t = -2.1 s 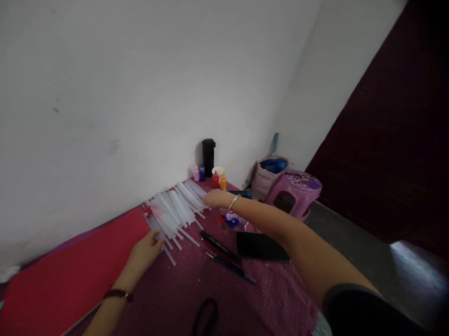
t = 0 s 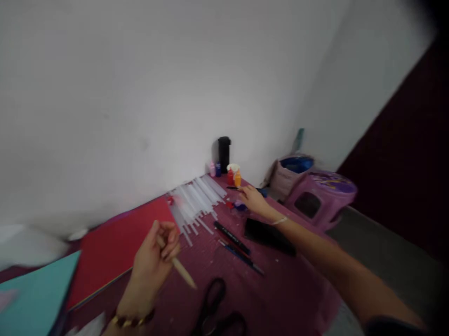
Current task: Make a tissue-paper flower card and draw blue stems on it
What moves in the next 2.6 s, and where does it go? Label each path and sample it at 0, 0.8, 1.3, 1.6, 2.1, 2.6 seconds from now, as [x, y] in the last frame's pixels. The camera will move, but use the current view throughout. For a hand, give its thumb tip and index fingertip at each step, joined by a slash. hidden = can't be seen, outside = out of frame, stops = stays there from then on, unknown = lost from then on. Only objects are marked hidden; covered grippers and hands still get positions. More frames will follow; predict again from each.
pointed wooden stick: [178, 266] [237, 278] [239, 240] [239, 241] [237, 243] [234, 248]
left hand: [165, 224]/[176, 232] [188, 258]/[192, 260] [207, 231]/[207, 234] [191, 225]/[190, 216] [190, 218]/[187, 206] [183, 228]/[179, 225]
right hand: [234, 198]/[232, 197] [227, 283]/[225, 286] [232, 237]/[230, 246] [232, 238]/[230, 250] [230, 241]/[228, 253] [226, 248]/[226, 258]

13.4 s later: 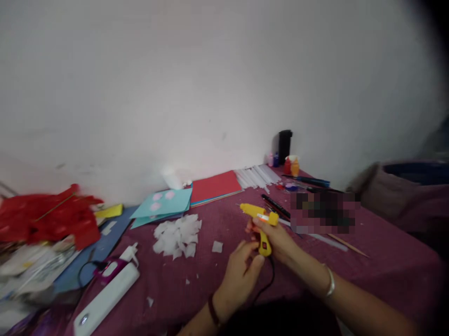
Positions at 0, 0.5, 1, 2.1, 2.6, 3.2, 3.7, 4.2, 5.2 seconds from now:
yellow hot glue gun: [262, 220] [244, 214] [247, 217] [249, 219] [252, 212] stops
small white tissue square: [217, 246] [208, 239] hidden hidden hidden hidden hidden hidden hidden
left hand: [256, 252]/[256, 245] [211, 237]/[207, 242] [204, 229]/[205, 229] [218, 209]/[217, 213] [213, 193]/[219, 187] [213, 196]/[214, 198] [227, 192]/[226, 186] [227, 193]/[229, 186] [226, 191]/[228, 191]
right hand: [253, 220]/[250, 224] [241, 215]/[238, 219] [243, 222]/[240, 224] [244, 217]/[244, 227] [247, 214]/[244, 221] [248, 215]/[246, 219] [248, 214]/[246, 225] [249, 212]/[247, 221] [248, 213]/[246, 221]

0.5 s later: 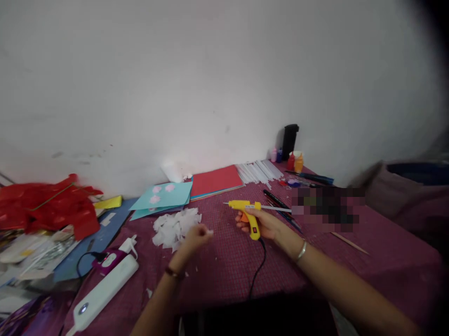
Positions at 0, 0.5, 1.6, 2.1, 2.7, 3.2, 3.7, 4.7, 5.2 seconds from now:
yellow hot glue gun: [247, 210] [250, 212] [251, 215] [254, 208] stops
left hand: [213, 231]/[208, 237] [205, 223]/[206, 223] [220, 204]/[218, 208] [214, 188]/[221, 182] [214, 190]/[216, 193] [228, 187]/[228, 181] [229, 188]/[231, 181] [227, 185]/[229, 186] [231, 186]/[230, 181]
right hand: [244, 211]/[241, 215] [245, 218]/[243, 219] [247, 212]/[247, 223] [250, 209]/[246, 217] [251, 210]/[249, 215] [250, 210]/[248, 220] [251, 208]/[249, 217] stops

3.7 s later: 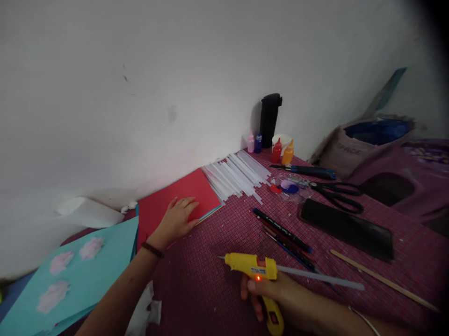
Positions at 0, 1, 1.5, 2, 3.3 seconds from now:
yellow hot glue gun: [255, 268] [254, 270] [255, 270] [255, 270] [280, 283]
red paper sheet: [175, 205] [174, 205] [176, 205] [176, 205] [183, 177]
left hand: [198, 220]/[198, 204] [193, 217]/[197, 214] [200, 214]/[197, 205] [195, 218]/[197, 213] [173, 194]/[170, 192]
right hand: [248, 285]/[245, 297] [247, 286]/[245, 298] [248, 288]/[246, 299] [248, 286]/[246, 298] [278, 321]/[266, 307]

